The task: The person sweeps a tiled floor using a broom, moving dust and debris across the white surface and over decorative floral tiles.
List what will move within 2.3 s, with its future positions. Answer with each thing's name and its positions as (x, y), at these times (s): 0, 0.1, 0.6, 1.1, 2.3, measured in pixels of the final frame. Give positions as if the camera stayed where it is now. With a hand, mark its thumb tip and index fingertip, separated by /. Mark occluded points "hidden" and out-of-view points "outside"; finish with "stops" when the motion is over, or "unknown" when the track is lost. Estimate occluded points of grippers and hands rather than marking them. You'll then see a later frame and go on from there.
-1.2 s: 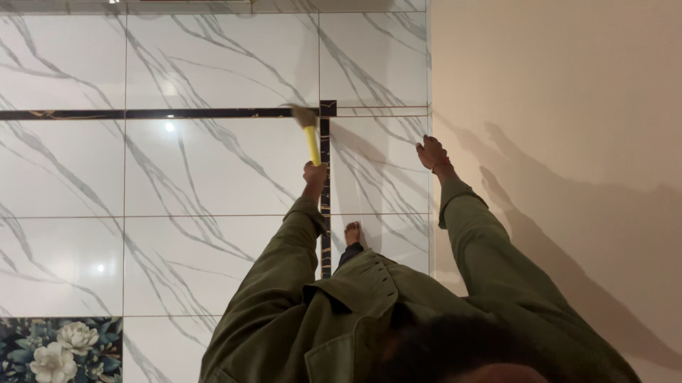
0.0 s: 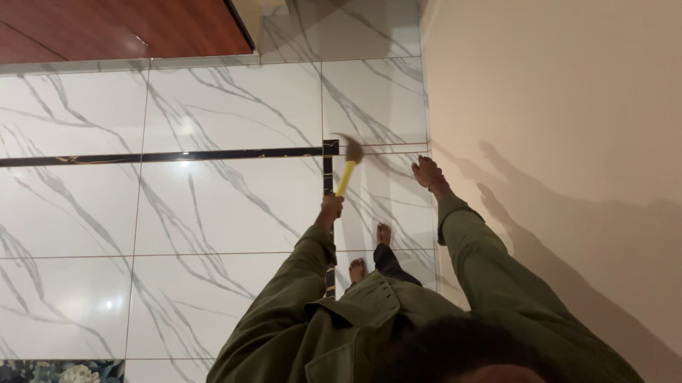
yellow-handled claw hammer: (348, 169) (364, 167) (317, 168) (374, 139) (400, 132)
left hand: (346, 195)/(343, 194) (354, 195)/(353, 194) (330, 185)/(323, 190) (371, 166)/(369, 168) (390, 158)/(388, 160)
right hand: (410, 161)/(417, 155) (413, 159)/(421, 153) (433, 148)/(440, 146) (427, 144)/(433, 134) (438, 130)/(443, 125)

